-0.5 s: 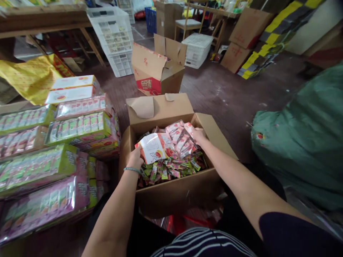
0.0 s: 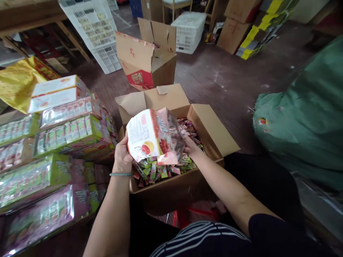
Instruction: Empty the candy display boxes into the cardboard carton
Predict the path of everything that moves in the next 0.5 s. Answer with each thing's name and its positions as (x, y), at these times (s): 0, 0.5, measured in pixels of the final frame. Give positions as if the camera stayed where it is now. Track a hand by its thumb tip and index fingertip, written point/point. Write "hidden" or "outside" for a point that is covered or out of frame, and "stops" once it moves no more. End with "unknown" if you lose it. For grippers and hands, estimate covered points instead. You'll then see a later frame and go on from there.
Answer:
left hand: (130, 134)/(136, 129) (128, 143)/(130, 138)
right hand: (173, 131)/(175, 137) (159, 154)/(171, 135)

